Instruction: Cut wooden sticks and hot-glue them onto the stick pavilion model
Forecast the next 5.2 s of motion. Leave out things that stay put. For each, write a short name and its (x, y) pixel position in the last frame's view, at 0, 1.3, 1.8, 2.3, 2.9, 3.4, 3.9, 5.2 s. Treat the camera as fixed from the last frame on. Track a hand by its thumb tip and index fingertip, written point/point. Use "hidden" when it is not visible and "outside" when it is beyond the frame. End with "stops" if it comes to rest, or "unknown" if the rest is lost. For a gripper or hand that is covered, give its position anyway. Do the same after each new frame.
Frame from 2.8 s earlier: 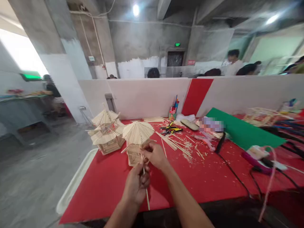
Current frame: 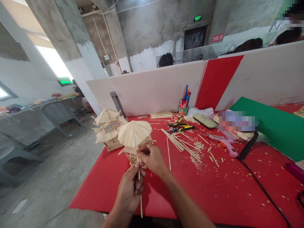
yellow and black cutting pliers: (179, 129) (179, 129) (179, 129) (178, 128) (172, 151) (159, 200) (170, 201) (153, 190)
long wooden stick: (140, 187) (143, 187) (135, 166) (133, 169) (125, 182) (124, 180) stops
left hand: (141, 163)/(143, 165) (142, 163)/(145, 165) (135, 167)/(139, 169) (132, 165)/(139, 172) (131, 163)/(134, 168) stops
right hand: (137, 152)/(139, 152) (137, 151)/(141, 153) (172, 130)/(173, 132) (178, 128)/(176, 123) unknown

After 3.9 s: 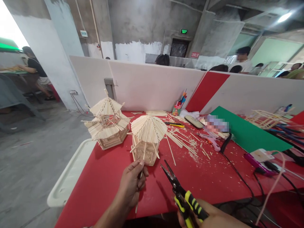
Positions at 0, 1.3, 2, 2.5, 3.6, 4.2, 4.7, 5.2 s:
yellow and black cutting pliers: (181, 193) (171, 185) (185, 186) (177, 168) (173, 171) (173, 167) stops
long wooden stick: (141, 179) (140, 177) (155, 187) (157, 181) (129, 176) (124, 172) stops
left hand: (146, 161)/(146, 167) (145, 160)/(146, 167) (156, 162)/(158, 167) (158, 159)/(159, 163) (138, 160)/(138, 165) (135, 158)/(136, 162) stops
right hand: (183, 215)/(173, 210) (188, 220)/(161, 183) (195, 220)/(173, 187) (171, 186)/(165, 159) (173, 188)/(160, 160) (172, 180)/(163, 155) stops

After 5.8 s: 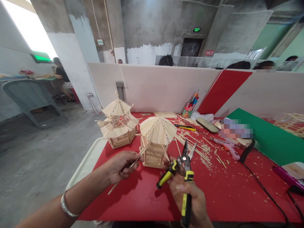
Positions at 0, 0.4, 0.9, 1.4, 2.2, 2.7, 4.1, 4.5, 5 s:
yellow and black cutting pliers: (182, 171) (182, 171) (183, 172) (182, 172) (182, 173) (183, 174) (189, 197) (193, 204) (204, 212)
long wooden stick: (128, 169) (128, 168) (129, 168) (128, 168) (128, 168) (129, 168) (163, 176) (165, 182) (166, 179)
left hand: (140, 156)/(141, 161) (139, 156)/(141, 161) (140, 155)/(141, 161) (140, 155)/(141, 160) (140, 155)/(139, 160) (140, 155)/(138, 160) (170, 182)/(166, 195) (176, 187)/(172, 198) (178, 184)/(170, 197)
right hand: (181, 184)/(173, 158) (181, 185)/(173, 158) (180, 185)/(172, 160) (181, 186)/(171, 159) (180, 186)/(171, 158) (180, 185)/(171, 158) (184, 216)/(173, 185) (189, 222)/(174, 189) outside/(181, 210)

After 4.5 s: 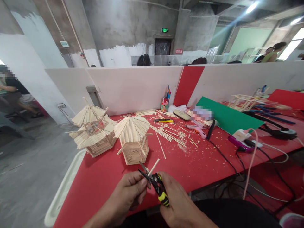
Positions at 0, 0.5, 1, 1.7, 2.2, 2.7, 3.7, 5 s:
yellow and black cutting pliers: (157, 185) (166, 188) (184, 184) (179, 158) (176, 153) (174, 161) stops
pink hot glue gun: (198, 129) (198, 129) (198, 129) (198, 129) (198, 129) (195, 127) (152, 155) (150, 154)
short cut wooden stick piece: hidden hidden (161, 162) (141, 163) (134, 156) (128, 158) (126, 156) (128, 153)
left hand: (149, 176)/(150, 187) (151, 174)/(147, 188) (163, 157)/(164, 158) (144, 165)/(144, 167) (137, 160)/(137, 162) (130, 161)/(132, 164) (125, 159)/(128, 167) (127, 156)/(130, 164)
right hand: (167, 204)/(153, 180) (174, 219)/(160, 195) (199, 221)/(172, 199) (185, 167)/(184, 153) (170, 154)/(170, 148) (192, 128)/(196, 126) (151, 156)/(153, 151) (150, 156)/(152, 153)

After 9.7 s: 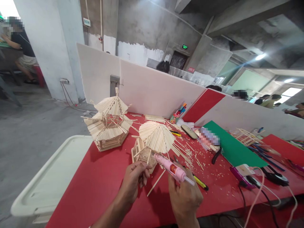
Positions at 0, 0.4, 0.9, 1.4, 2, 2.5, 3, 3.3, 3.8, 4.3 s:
pink hot glue gun: (174, 170) (174, 169) (173, 169) (172, 168) (177, 172) (213, 171) (213, 174) (209, 169) (216, 175) (220, 178)
long wooden stick: (156, 182) (156, 182) (156, 182) (156, 182) (156, 182) (156, 182) (162, 186) (159, 187) (152, 179) (151, 175)
left hand: (147, 164)/(150, 169) (147, 164)/(150, 169) (147, 163)/(150, 169) (146, 163)/(149, 169) (144, 162)/(148, 169) (154, 181)/(153, 190) (153, 187)/(158, 188) (162, 194)/(159, 193) (159, 184)/(155, 189) (157, 178)/(154, 183)
right hand: (174, 170)/(175, 164) (175, 170)/(175, 163) (174, 169)/(175, 163) (173, 169)/(174, 163) (173, 173)/(178, 170) (212, 180)/(210, 178) (212, 183)/(209, 177) (210, 176)/(208, 176) (216, 181)/(220, 177) (180, 181)/(194, 173)

